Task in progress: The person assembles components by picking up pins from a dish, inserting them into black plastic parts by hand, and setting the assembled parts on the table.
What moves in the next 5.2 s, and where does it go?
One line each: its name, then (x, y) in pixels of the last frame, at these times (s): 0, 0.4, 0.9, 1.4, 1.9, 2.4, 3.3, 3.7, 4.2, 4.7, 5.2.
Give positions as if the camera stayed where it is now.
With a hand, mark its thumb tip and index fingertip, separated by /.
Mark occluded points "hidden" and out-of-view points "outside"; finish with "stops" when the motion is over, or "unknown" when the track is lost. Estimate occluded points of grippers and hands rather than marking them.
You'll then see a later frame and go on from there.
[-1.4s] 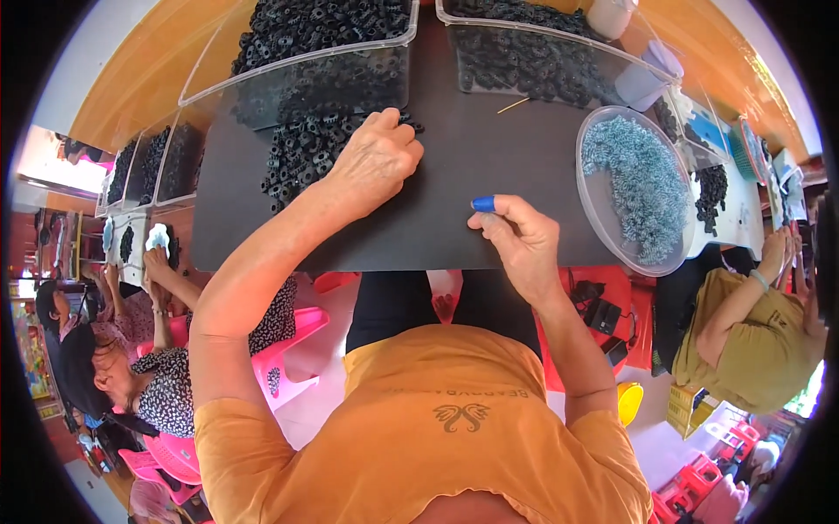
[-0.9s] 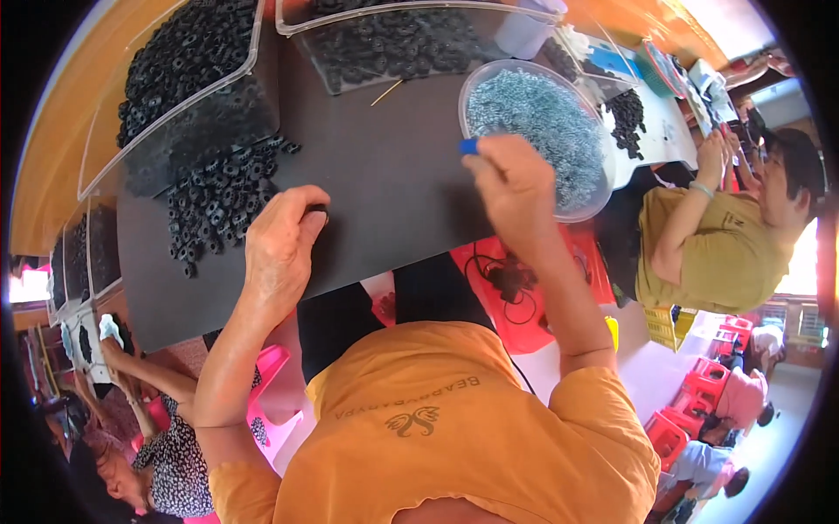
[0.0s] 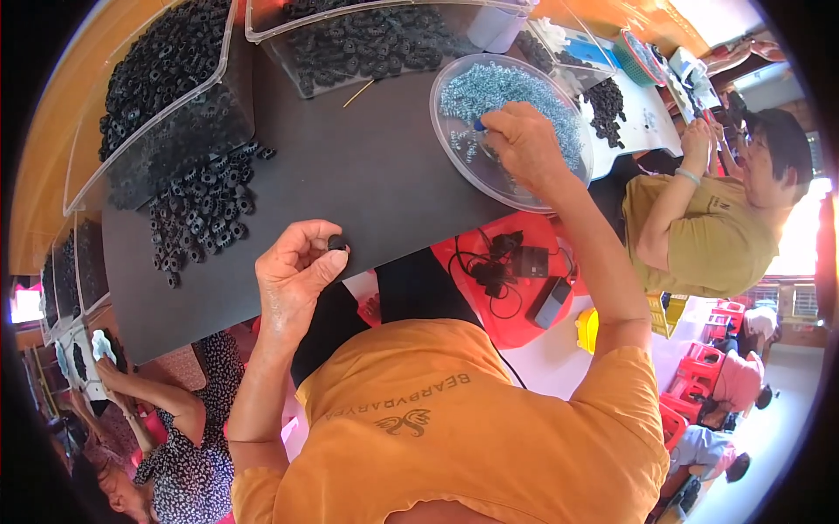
black plastic housing: (337, 244) (339, 244) (342, 226) (312, 232) (316, 235) (305, 238) (283, 240) (284, 243) (294, 236) (307, 244) (305, 241)
small metal spring pin: hidden hidden (402, 169) (334, 216) (320, 228) hidden hidden hidden hidden hidden hidden
small black plastic insert: (266, 153) (266, 153) (266, 153) (266, 153) (266, 153) (266, 153) (276, 170) (281, 178) (295, 224) (298, 229) (300, 235)
left hand: (344, 251)/(336, 229) (344, 248)/(338, 231) (347, 233)/(342, 213) (310, 231)/(305, 219) (306, 238)/(304, 231) (301, 240)/(298, 232) (279, 244)/(278, 232) (277, 246)/(280, 235) (290, 237)/(292, 230) (301, 243)/(301, 237) (303, 242)/(306, 229)
right hand: (490, 139)/(483, 130) (475, 137)/(477, 134) (411, 156)/(409, 160) (344, 201)/(339, 205) (330, 219)/(329, 218) (314, 233)/(315, 231) (277, 155)/(283, 143) (297, 178)/(303, 180) (310, 212)/(303, 209) (322, 232)/(318, 230) (319, 225)/(311, 219)

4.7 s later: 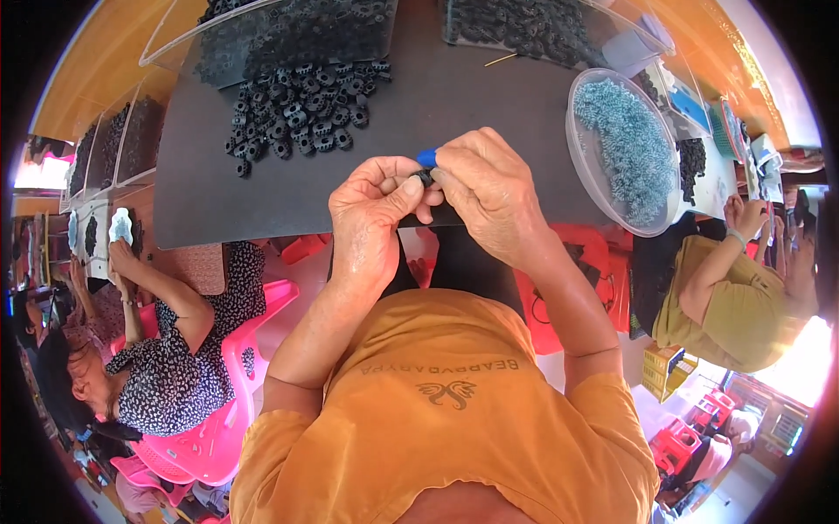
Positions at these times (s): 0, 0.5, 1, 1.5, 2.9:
small black plastic insert: (430, 157) (436, 163) (436, 182) (435, 191) hidden
left hand: (418, 173)/(419, 167) (421, 173)/(427, 162) (424, 189)/(427, 177) (422, 191)/(426, 178) (395, 166)/(407, 148)
right hand: (447, 171)/(446, 166) (449, 162)/(443, 153) (449, 181)/(445, 171) (445, 193)/(449, 191) (465, 184)/(462, 170)

